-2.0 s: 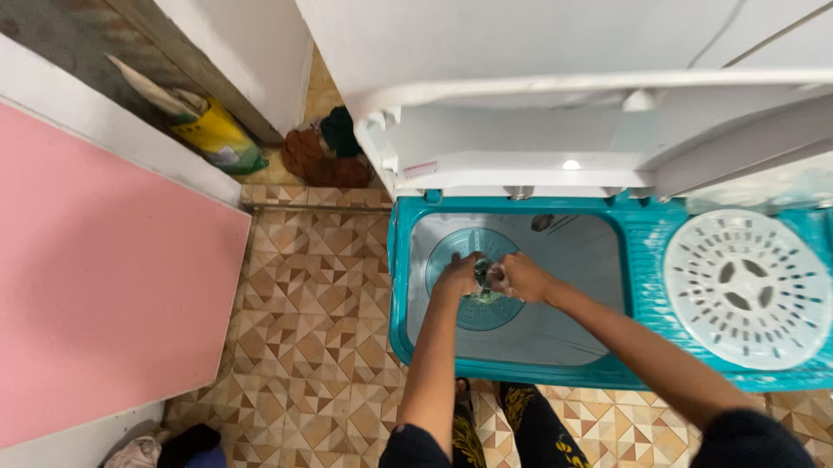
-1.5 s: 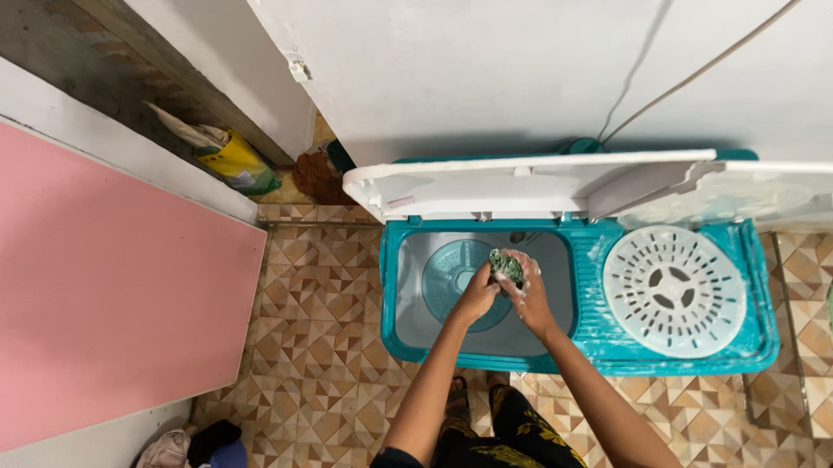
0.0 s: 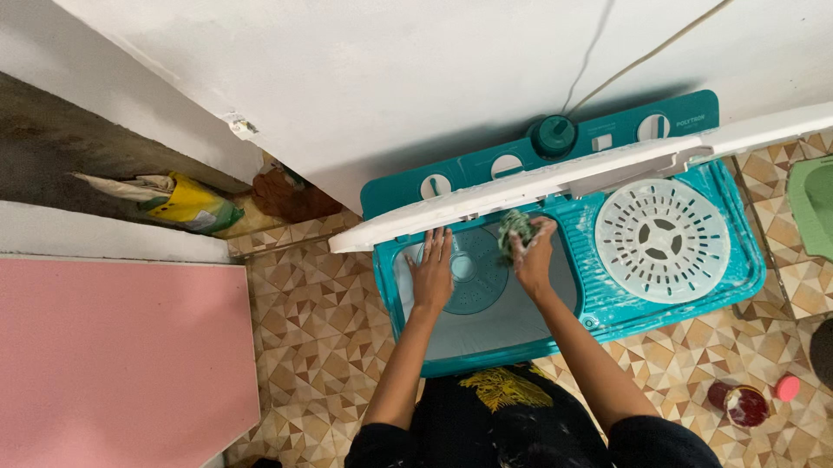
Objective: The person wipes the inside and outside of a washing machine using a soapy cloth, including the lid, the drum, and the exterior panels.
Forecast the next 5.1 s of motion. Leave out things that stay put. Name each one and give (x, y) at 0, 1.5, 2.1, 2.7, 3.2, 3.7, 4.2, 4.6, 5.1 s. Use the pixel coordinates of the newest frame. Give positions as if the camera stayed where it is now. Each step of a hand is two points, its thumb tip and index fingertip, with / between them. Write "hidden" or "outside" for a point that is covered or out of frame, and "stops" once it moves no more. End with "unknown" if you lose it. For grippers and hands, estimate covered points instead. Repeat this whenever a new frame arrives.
green soapy cloth: (515, 231) (550, 196) (626, 186) (615, 253) (604, 213) (531, 227) (490, 236) (474, 235) (453, 244)
left hand: (447, 272)/(448, 233) (445, 256)/(441, 219) (439, 255)/(449, 218) (500, 265)/(505, 227) (487, 271)/(488, 232) (459, 269)/(451, 231) (417, 267)/(400, 250) (408, 266)/(385, 253) (403, 265)/(379, 252)
right hand: (510, 232)/(521, 216) (535, 209)/(555, 189) (609, 193)/(637, 173) (606, 265)/(610, 244) (595, 225)/(609, 203) (531, 233)/(540, 222) (488, 241)/(494, 224) (472, 244)/(472, 228) (451, 251)/(454, 236)

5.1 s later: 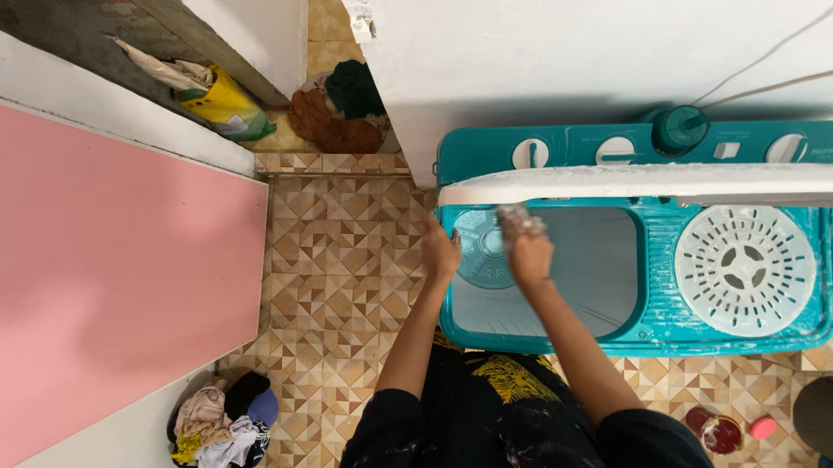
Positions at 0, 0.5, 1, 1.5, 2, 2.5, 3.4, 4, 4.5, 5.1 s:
green soapy cloth: (514, 221) (503, 215) (484, 218) (468, 224) (455, 217) (454, 217) (456, 222) (460, 217) (463, 225) (511, 216)
left hand: (455, 232)/(432, 212) (457, 233)/(431, 211) (453, 231)/(432, 211) (450, 230)/(429, 211) (447, 224)/(429, 212) (447, 230)/(427, 210) (449, 233)/(429, 210) (437, 223)/(427, 208) (453, 227)/(428, 207) (450, 232)/(426, 210)
right hand: (510, 228)/(517, 213) (505, 230)/(506, 205) (485, 230)/(492, 203) (474, 237)/(470, 216) (460, 228)/(459, 201) (460, 235)/(453, 214) (462, 243)/(445, 217) (461, 232)/(463, 213) (467, 247)/(454, 219) (490, 233)/(508, 203)

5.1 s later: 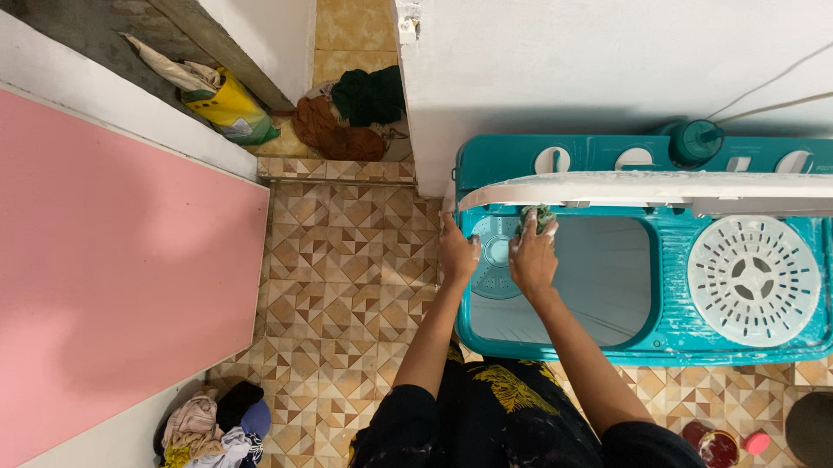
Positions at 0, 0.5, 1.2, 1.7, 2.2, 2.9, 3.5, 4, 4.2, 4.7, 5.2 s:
green soapy cloth: (536, 220) (557, 219) (510, 222) (517, 220) (507, 220) (494, 235) (489, 236) (484, 243) (485, 261) (489, 221) (486, 225)
left hand: (475, 235)/(451, 213) (474, 234)/(447, 210) (475, 232)/(451, 208) (472, 232)/(448, 210) (470, 232)/(450, 213) (472, 232)/(451, 213) (471, 231)/(455, 222) (468, 229)/(455, 223) (461, 228)/(456, 220) (458, 227)/(462, 228) (457, 226)/(462, 232)
right hand: (515, 236)/(534, 206) (548, 239)/(562, 204) (509, 239)/(521, 208) (518, 233)/(532, 204) (507, 243)/(517, 207) (496, 249)/(501, 223) (489, 253)/(481, 223) (485, 254)/(480, 219) (483, 269)/(476, 236) (483, 246)/(476, 213) (482, 251)/(474, 216)

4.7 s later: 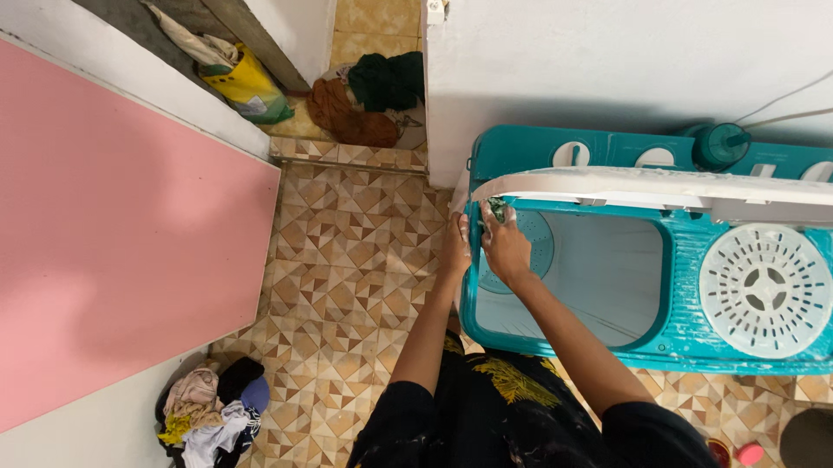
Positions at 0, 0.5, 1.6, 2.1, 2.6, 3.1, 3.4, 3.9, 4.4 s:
green soapy cloth: (496, 212) (493, 215) (486, 217) (485, 247) (478, 217) (485, 239) (482, 261) (508, 298) (550, 344)
left hand: (463, 216)/(467, 219) (463, 216)/(467, 222) (458, 216)/(463, 221) (457, 230)/(459, 215) (483, 223)/(466, 198) (490, 255)/(473, 237) (488, 276)/(469, 257) (515, 317)/(497, 290) (566, 362)/(535, 296)
right hand: (488, 237)/(483, 203) (487, 241)/(480, 206) (487, 236)/(475, 204) (495, 242)/(492, 225) (499, 240)/(494, 223) (506, 261)/(505, 249) (510, 273)/(506, 259) (542, 327)/(538, 304) (544, 377)/(538, 326)

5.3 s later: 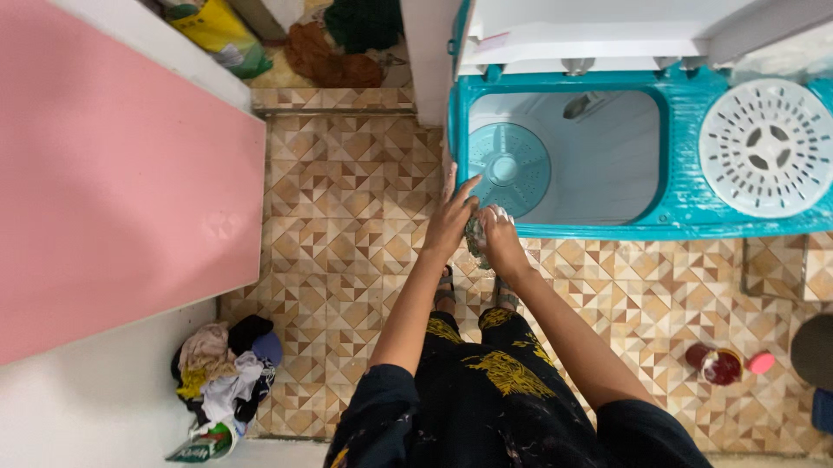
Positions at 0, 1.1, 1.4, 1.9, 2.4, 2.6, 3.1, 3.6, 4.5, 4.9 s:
green soapy cloth: (479, 235) (685, 234) (639, 235) (736, 222) (654, 220) (729, 219) (819, 212) (753, 225) (674, 236) (731, 245)
left hand: (461, 211)/(472, 206) (559, 239)/(562, 218) (582, 225)/(588, 220) (591, 219)/(598, 210) (611, 228)/(626, 200) (657, 241)/(668, 201) (678, 231)/(690, 219) (674, 239)/(679, 220) (628, 249)/(623, 226) (627, 237)/(619, 222)
right hand: (479, 238)/(481, 207) (675, 244)/(675, 219) (628, 232)/(630, 222) (720, 233)/(728, 211) (643, 231)/(641, 218) (710, 233)/(707, 219) (793, 220)/(792, 208) (737, 232)/(729, 217) (670, 251)/(663, 230) (730, 227)/(770, 213)

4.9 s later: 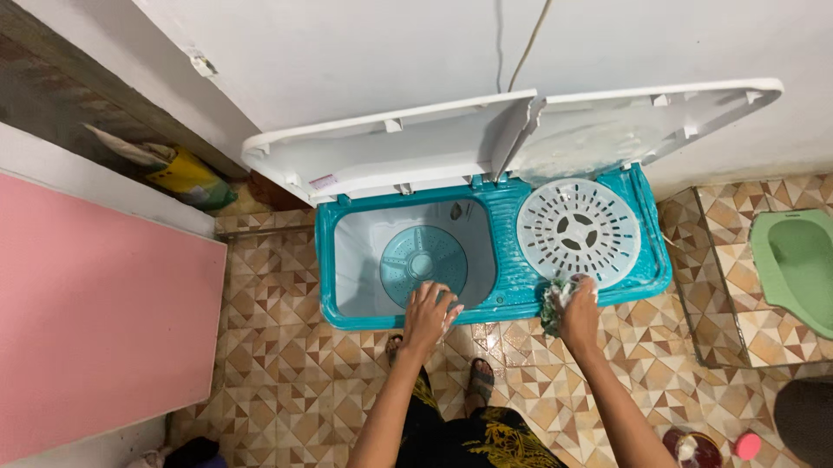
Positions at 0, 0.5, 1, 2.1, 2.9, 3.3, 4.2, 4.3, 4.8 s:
green soapy cloth: (557, 304) (419, 176) (414, 152) (509, 112) (491, 146) (446, 174) (436, 208) (432, 207) (456, 209)
white wash tub lid: (397, 147) (397, 147) (393, 151) (409, 151) (403, 149) (398, 155) (414, 158) stops
left hand: (462, 307)/(453, 295) (323, 181)/(305, 162) (286, 157)/(292, 148) (395, 134)/(377, 129) (358, 132)/(360, 142) (357, 138)/(359, 149) (375, 138)/(367, 149) (378, 139)/(368, 149) (370, 138)/(365, 156)
right hand: (554, 288)/(577, 273) (421, 197)/(415, 173) (414, 151)/(406, 126) (502, 129)/(494, 97) (488, 141)/(494, 138) (446, 165)/(454, 163) (428, 212)/(431, 195) (422, 213)/(426, 195) (454, 215)/(470, 185)

